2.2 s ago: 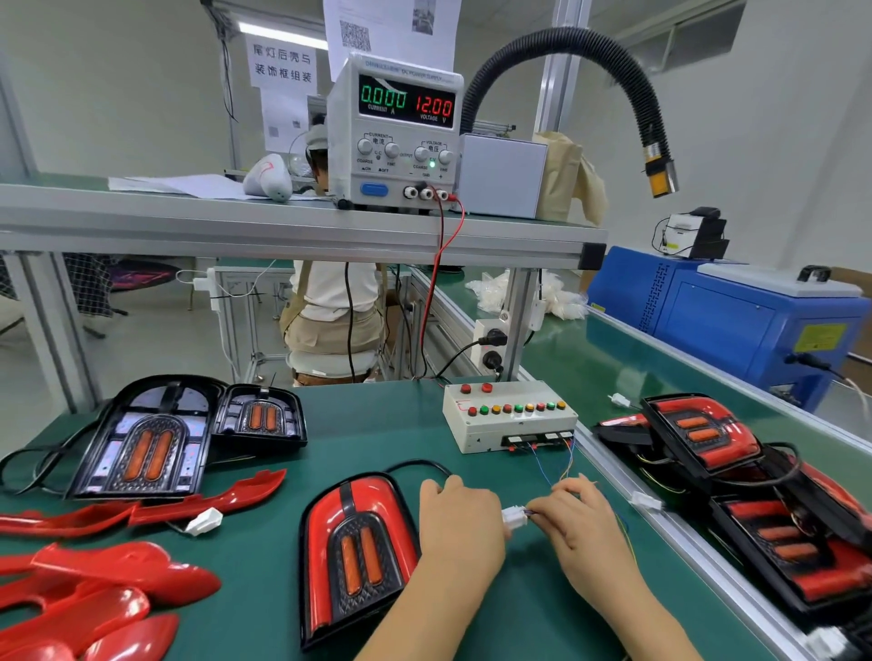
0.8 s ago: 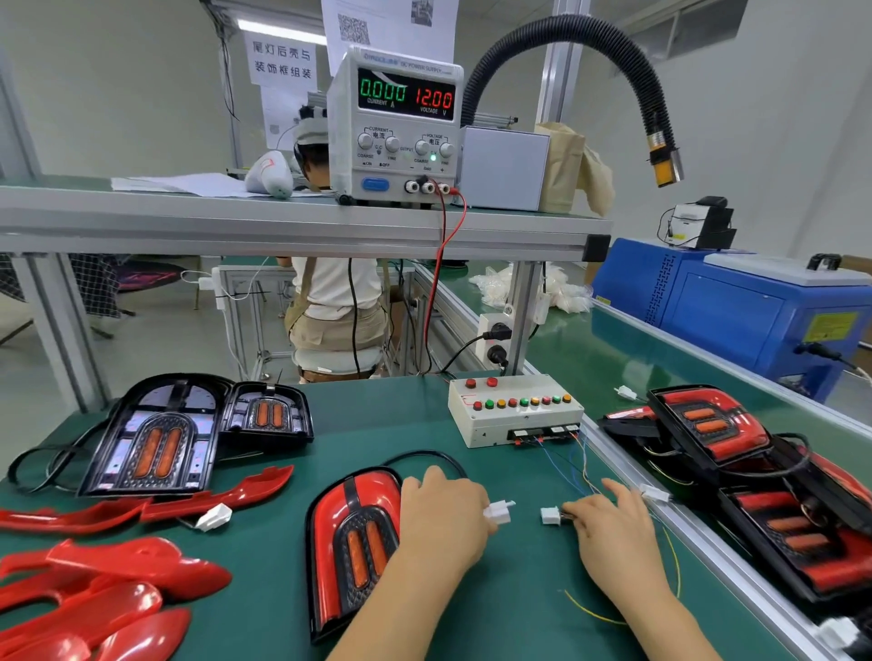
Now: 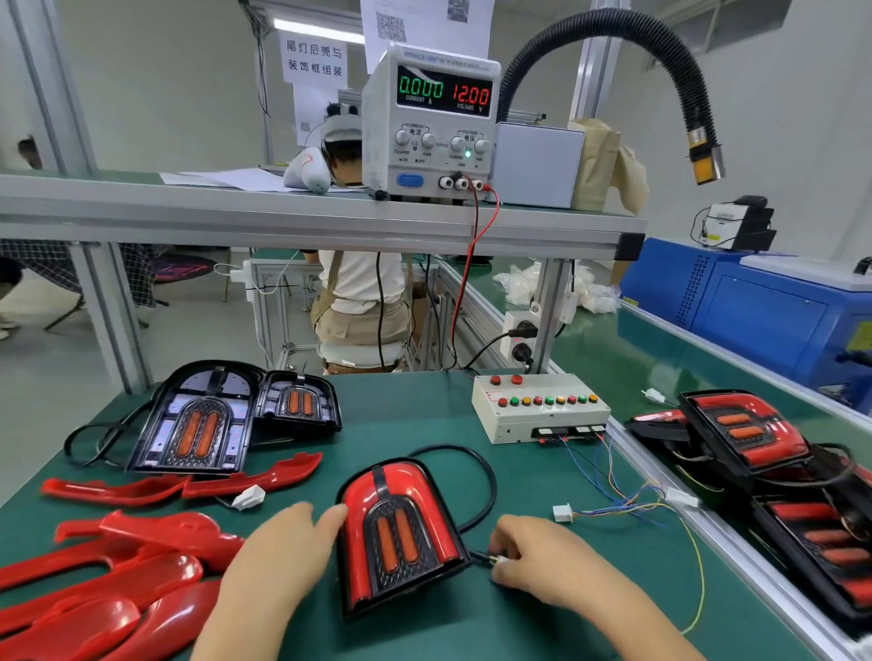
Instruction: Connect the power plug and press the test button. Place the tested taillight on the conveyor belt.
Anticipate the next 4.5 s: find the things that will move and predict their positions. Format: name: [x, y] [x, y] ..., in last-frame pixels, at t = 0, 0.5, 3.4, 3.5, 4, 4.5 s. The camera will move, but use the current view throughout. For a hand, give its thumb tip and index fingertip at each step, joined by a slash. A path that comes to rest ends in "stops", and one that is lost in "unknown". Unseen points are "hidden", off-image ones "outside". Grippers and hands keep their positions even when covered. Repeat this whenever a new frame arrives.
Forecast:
red and black assembled taillight: [398, 534] [406, 530] [448, 462] [459, 452] [575, 386] [757, 373]
left hand: [341, 501]/[318, 522] [377, 508]/[353, 540] [392, 469]/[406, 452] [397, 456]/[407, 447] [444, 428]/[494, 430] [458, 451]/[508, 463]
right hand: [493, 566]/[492, 551] [459, 505]/[455, 543] [457, 463]/[464, 456] [465, 451]/[473, 446] [586, 397]/[575, 395] [783, 387]/[772, 385]

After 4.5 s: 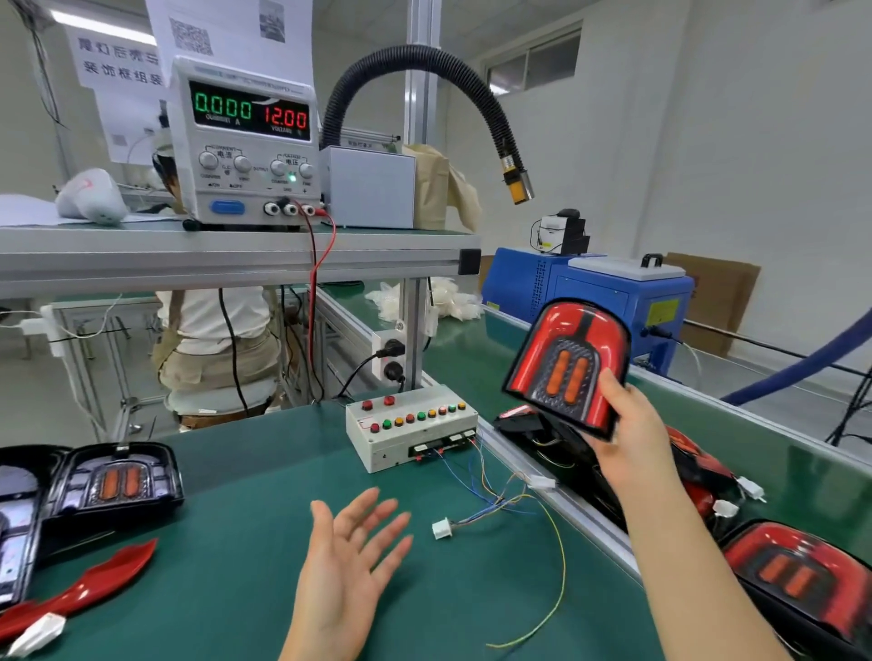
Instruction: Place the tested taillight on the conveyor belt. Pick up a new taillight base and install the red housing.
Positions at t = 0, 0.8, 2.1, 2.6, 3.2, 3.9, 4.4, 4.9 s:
red and black assembled taillight: [570, 368] [639, 413] [684, 432] [680, 436] hidden hidden hidden hidden
black taillight base: [19, 521] [19, 521] [19, 521] [19, 521] [19, 521] outside outside outside
red housing piece: [84, 589] [84, 589] [84, 589] [84, 589] [84, 589] [84, 589] [19, 623] [13, 632]
left hand: [321, 498]/[380, 494] [314, 502]/[374, 497] [300, 501]/[363, 495] [297, 504]/[360, 495] [188, 493]/[198, 479] outside outside outside
right hand: [593, 373]/[587, 372] [650, 403]/[690, 420] [628, 454]/[666, 423] [657, 464]/[694, 409] [265, 529]/[259, 531] [66, 565]/[56, 554] [84, 565]/[72, 558] [125, 557]/[98, 568]

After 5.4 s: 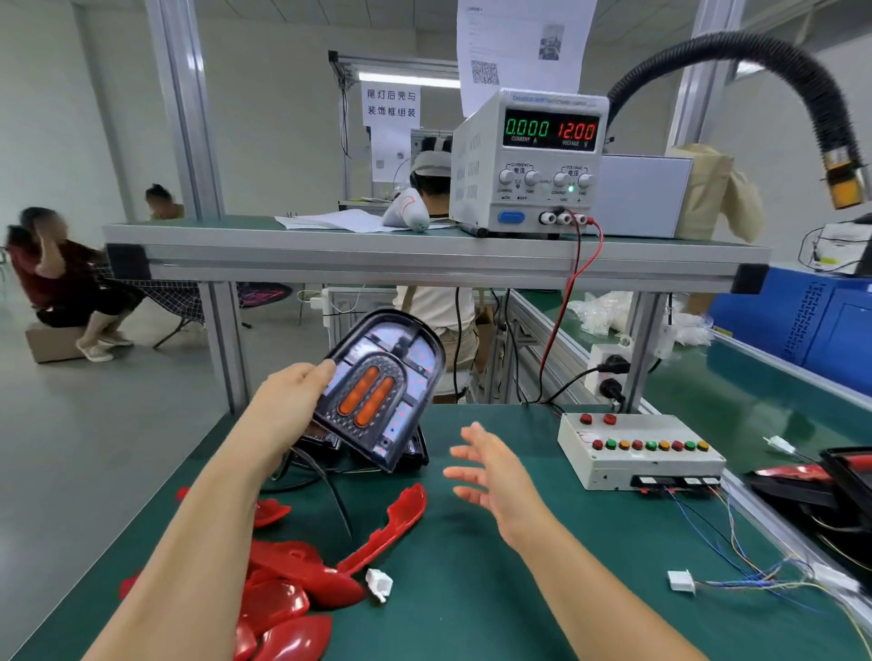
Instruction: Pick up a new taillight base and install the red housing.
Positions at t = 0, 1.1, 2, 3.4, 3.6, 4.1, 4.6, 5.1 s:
black taillight base: [377, 388] [496, 514] [550, 651] [517, 597] [525, 608] stops
red housing piece: [387, 530] [387, 530] [387, 530] [533, 522] [567, 568] [579, 575] stops
white plug on black cable: [379, 585] [432, 618] [376, 493] [395, 501] stops
left hand: [330, 356]/[340, 386] [427, 532]/[402, 550] [469, 469]/[458, 472] [483, 512]/[496, 516] [503, 526]/[506, 501] [517, 531]/[522, 507] stops
right hand: [469, 425]/[455, 434] [554, 481]/[533, 497] [614, 593]/[581, 599] [587, 572]/[544, 577] [591, 567]/[542, 577] [581, 559]/[543, 570] [587, 541]/[542, 552] [586, 548]/[542, 556]

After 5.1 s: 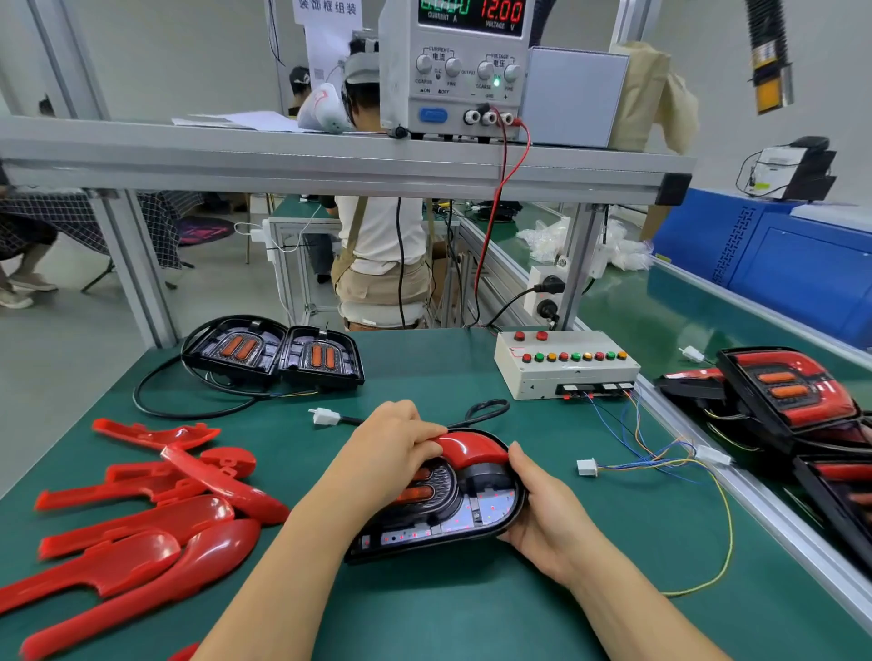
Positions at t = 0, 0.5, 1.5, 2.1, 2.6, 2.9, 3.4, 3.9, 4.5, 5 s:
left hand: [440, 433]/[449, 416] [441, 434]/[450, 416] [441, 439]/[438, 436] [442, 444]/[437, 435] [442, 451]/[439, 447] [440, 448]/[438, 448] [444, 414]/[438, 438] [454, 410]/[429, 448] [450, 408]/[429, 431] [450, 411]/[424, 445]
right hand: [502, 444]/[464, 455] [495, 454]/[469, 453] [498, 448]/[467, 451] [501, 440]/[467, 446] [495, 450]/[469, 449] [493, 454]/[472, 450] [491, 450]/[472, 447] [488, 450]/[472, 441] [482, 452]/[464, 449] [477, 458]/[466, 451]

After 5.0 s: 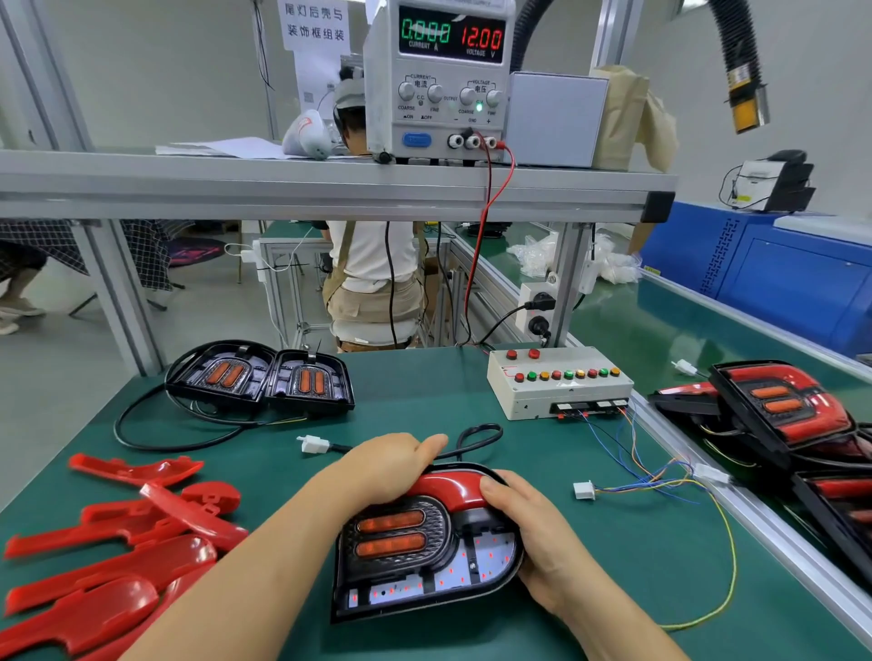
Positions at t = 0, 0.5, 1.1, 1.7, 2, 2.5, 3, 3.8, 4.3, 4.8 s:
black taillight base: [425, 542] [426, 543] [426, 540] [420, 531] [424, 528] [426, 527] [426, 521] stops
red housing piece: [447, 487] [446, 487] [449, 485] [420, 487] [423, 486] [423, 485] [425, 481] [417, 475] [426, 475] [430, 477]
red housing piece: [153, 616] [153, 616] [153, 616] [153, 616] [153, 616] [138, 641] [262, 563] [432, 514] [451, 516] [460, 538]
left hand: [442, 437]/[416, 472] [432, 439]/[446, 439] [441, 432]/[399, 475] [384, 438]/[362, 463] [194, 509]/[183, 508] [202, 633]/[166, 586] [295, 569]/[266, 545] [459, 511]/[429, 498] [461, 571]/[442, 530] [454, 591]/[442, 549]
right hand: [469, 487]/[459, 479] [477, 487]/[461, 482] [488, 470]/[460, 479] [474, 489]/[455, 498] [473, 487]/[455, 499] [474, 486]/[454, 497] [481, 488]/[456, 499] [490, 491]/[454, 507] [497, 485]/[455, 504] [495, 484]/[454, 503]

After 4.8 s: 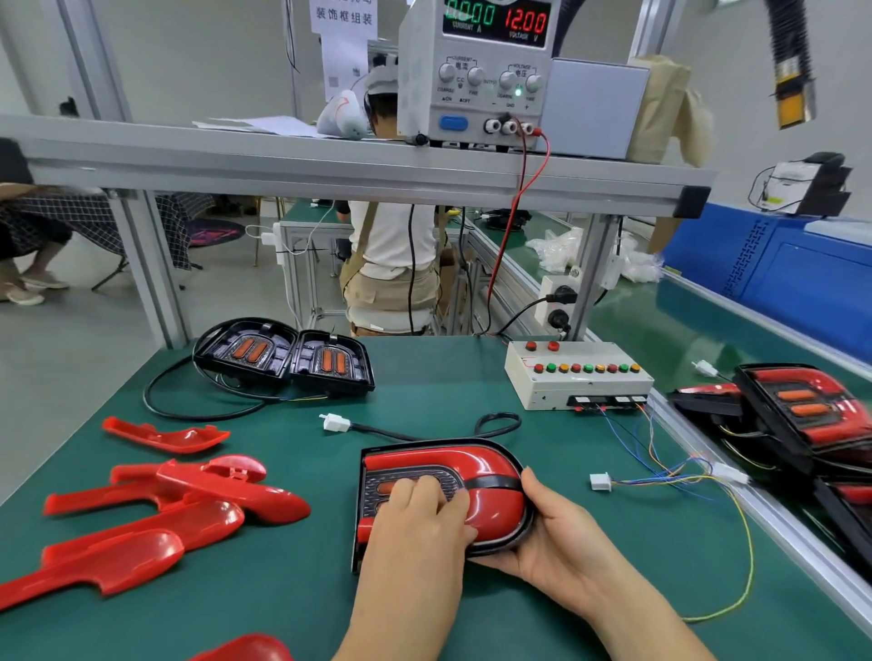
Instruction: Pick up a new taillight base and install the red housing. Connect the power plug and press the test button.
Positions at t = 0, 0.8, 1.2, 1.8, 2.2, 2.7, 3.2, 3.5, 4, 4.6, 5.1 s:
black taillight base: [444, 497] [442, 500] [442, 497] [441, 496] [443, 496] [455, 482] [462, 484] [451, 484] [460, 499] [436, 505] [441, 509]
red housing piece: [450, 459] [446, 459] [444, 457] [443, 457] [444, 456] [458, 441] [463, 441] [451, 441] [460, 457] [448, 468] [452, 469]
red housing piece: [484, 515] [479, 517] [480, 514] [480, 513] [479, 517] [469, 509] [483, 511] [473, 506] [476, 523] [444, 529] [449, 535]
white plug on black cable: [335, 424] [335, 424] [335, 424] [335, 424] [335, 424] [335, 424] [335, 424] [335, 424] [335, 424] [346, 437] [357, 325]
left hand: [471, 569]/[461, 527] [479, 550]/[466, 533] [476, 553]/[464, 526] [476, 532]/[464, 514] [480, 552]/[467, 523] [418, 496]/[429, 495] [426, 507]/[432, 484] [414, 499]/[424, 485] [385, 470]/[384, 494] [354, 439]/[336, 421] [373, 328]/[377, 332]
right hand: [514, 469]/[472, 486] [506, 471]/[477, 473] [505, 469]/[476, 473] [493, 472]/[475, 469] [485, 491]/[475, 469] [507, 471]/[490, 462] [525, 450]/[502, 454] [521, 451]/[496, 456] [508, 476]/[500, 471] [491, 491]/[499, 493] [528, 472]/[536, 451]

